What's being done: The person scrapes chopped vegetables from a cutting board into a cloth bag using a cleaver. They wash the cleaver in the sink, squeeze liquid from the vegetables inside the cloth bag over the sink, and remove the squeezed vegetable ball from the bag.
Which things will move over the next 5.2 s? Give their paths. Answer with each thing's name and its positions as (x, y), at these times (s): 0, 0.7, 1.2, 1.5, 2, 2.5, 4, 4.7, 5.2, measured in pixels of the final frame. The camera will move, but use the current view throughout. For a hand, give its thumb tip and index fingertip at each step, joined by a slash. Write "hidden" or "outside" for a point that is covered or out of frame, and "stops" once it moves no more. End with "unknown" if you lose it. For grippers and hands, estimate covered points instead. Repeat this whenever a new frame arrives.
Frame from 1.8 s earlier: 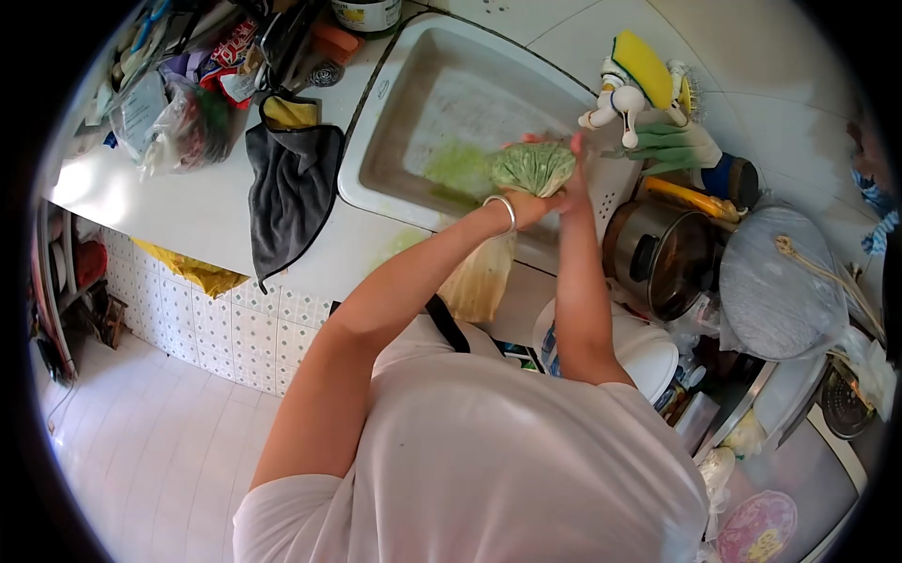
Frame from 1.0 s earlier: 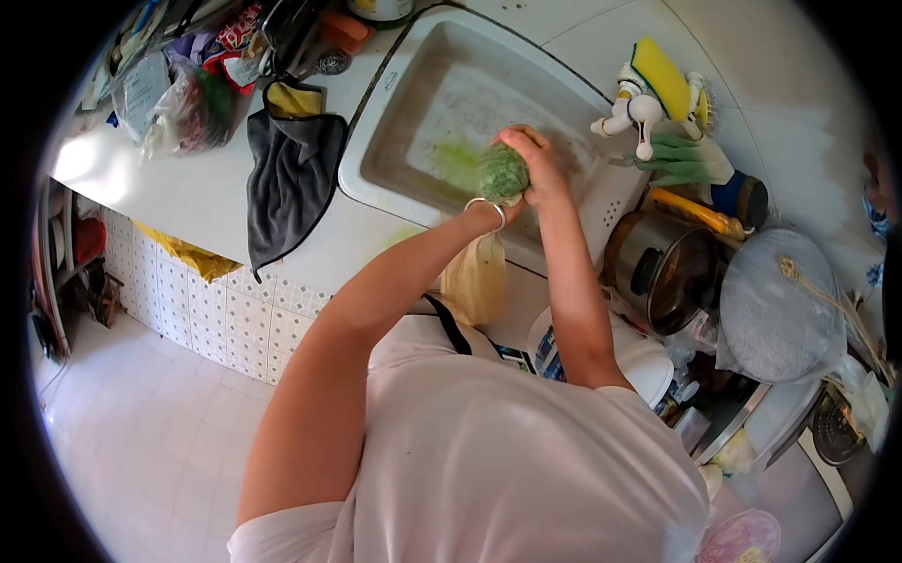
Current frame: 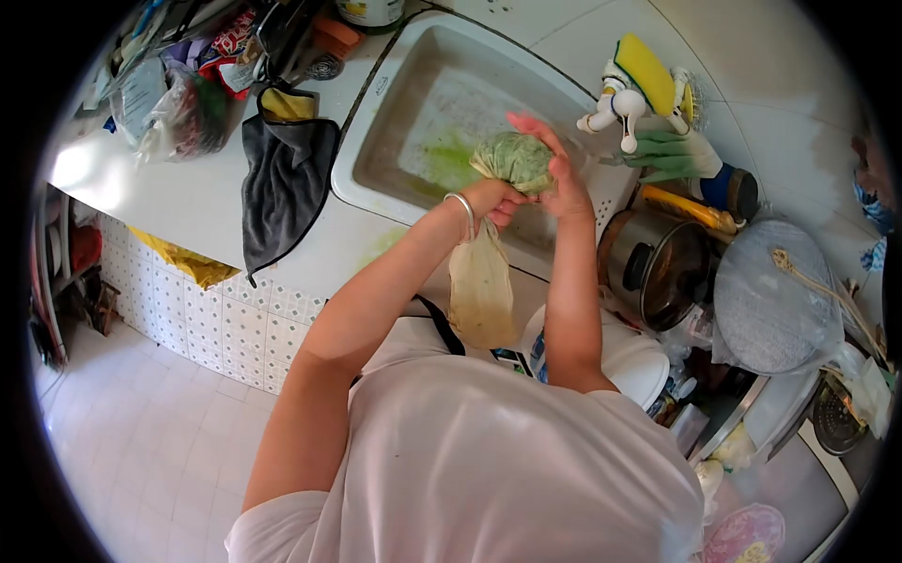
cloth bag of chopped vegetables: (513, 167) (503, 160) (511, 157) (519, 151) (506, 149) (508, 157) (502, 166) (496, 151) (484, 138)
left hand: (521, 195)/(528, 198) (497, 181)/(487, 172) (493, 172)/(483, 166) (535, 177)/(507, 179) (518, 191)/(521, 194) (515, 216)/(516, 220) (474, 179)/(465, 170) (494, 192)/(462, 179) (488, 102)/(482, 93)
right hand: (551, 149)/(526, 129) (544, 131)/(531, 143) (549, 124)/(511, 127) (587, 157)/(533, 103) (545, 135)/(520, 102) (514, 201)/(509, 126) (533, 167)/(505, 127) (519, 126)/(505, 121) (493, 151)/(515, 106)

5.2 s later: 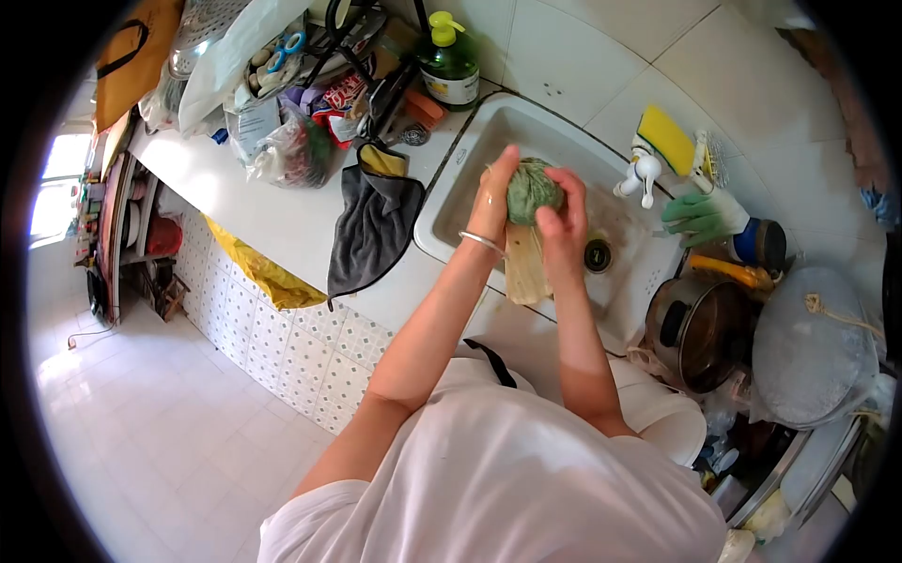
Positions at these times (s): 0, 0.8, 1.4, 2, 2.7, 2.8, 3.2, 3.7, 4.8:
cloth bag of chopped vegetables: (531, 198) (509, 192) (540, 226) (577, 239) (565, 245) (563, 240) (550, 219) (545, 235) (550, 267)
left hand: (533, 170)/(532, 164) (593, 214)/(592, 201) (602, 282)/(606, 271) (614, 317)/(617, 307) (610, 311)/(609, 296) (617, 294)/(613, 281) (603, 216)/(598, 222) (605, 283)/(622, 271) (590, 317)/(582, 309)
right hand: (537, 207)/(554, 174) (600, 179)/(575, 159) (646, 221)/(625, 204) (649, 236)/(628, 221) (656, 235)/(636, 221) (655, 228)/(634, 214) (637, 218)/(615, 203) unknown

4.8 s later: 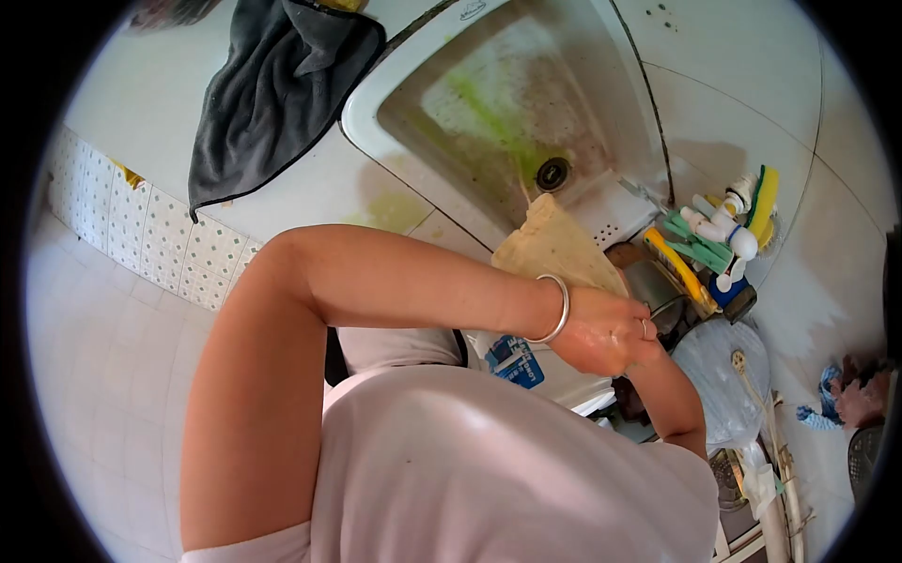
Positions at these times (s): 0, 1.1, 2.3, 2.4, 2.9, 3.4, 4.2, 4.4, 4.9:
cloth bag of chopped vegetables: (561, 253) (497, 154) (139, 208) (138, 221) (140, 237) (121, 295) (297, 260) (473, 350) (584, 491)
gray and yellow towel: (278, 91) (278, 91) (373, 165) (422, 202) (340, 163) (357, 46) (470, 306) stops
left hand: (596, 352)/(593, 342) (503, 55)/(537, 82) (93, 178)/(123, 131) (92, 186)/(121, 138) (88, 207)/(116, 158) (78, 279)/(92, 235) (246, 184)/(310, 189) (449, 245)/(491, 244) (615, 521)/(630, 532)

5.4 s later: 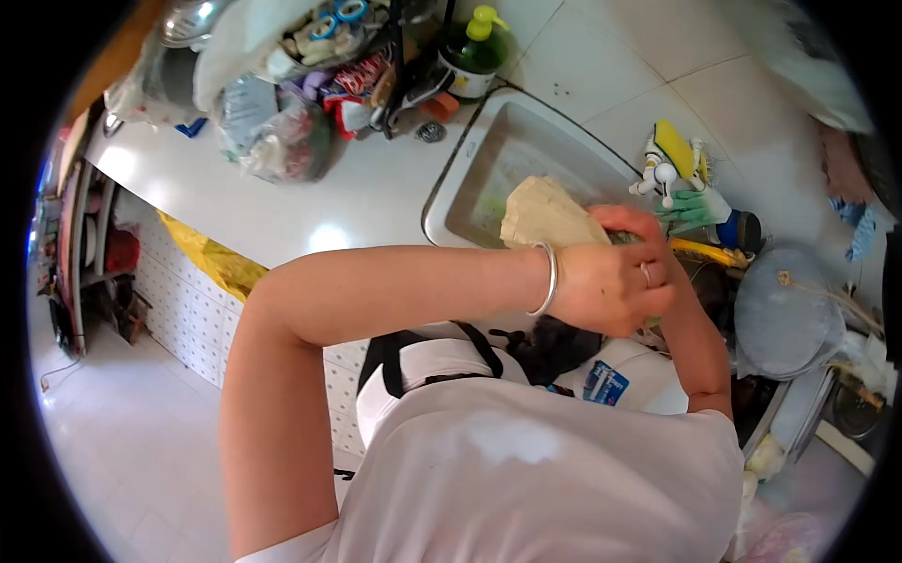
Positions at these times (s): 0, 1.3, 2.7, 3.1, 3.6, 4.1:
cloth bag of chopped vegetables: (557, 221) (519, 223) (519, 205) (281, 323) (203, 448) (154, 410)
gray and yellow towel: (552, 346) (552, 346) (475, 308) (507, 329) (318, 261) (216, 225)
left hand: (609, 310)/(626, 300) (570, 239)/(569, 228) (526, 185)/(513, 159) (239, 319)/(253, 304) (198, 459)/(198, 443) (150, 421)/(150, 406)
right hand: (604, 234)/(592, 222) (572, 196)/(556, 208) (428, 335)/(435, 287) (474, 346)/(501, 313) (292, 280)/(309, 231) (216, 243)/(205, 208)

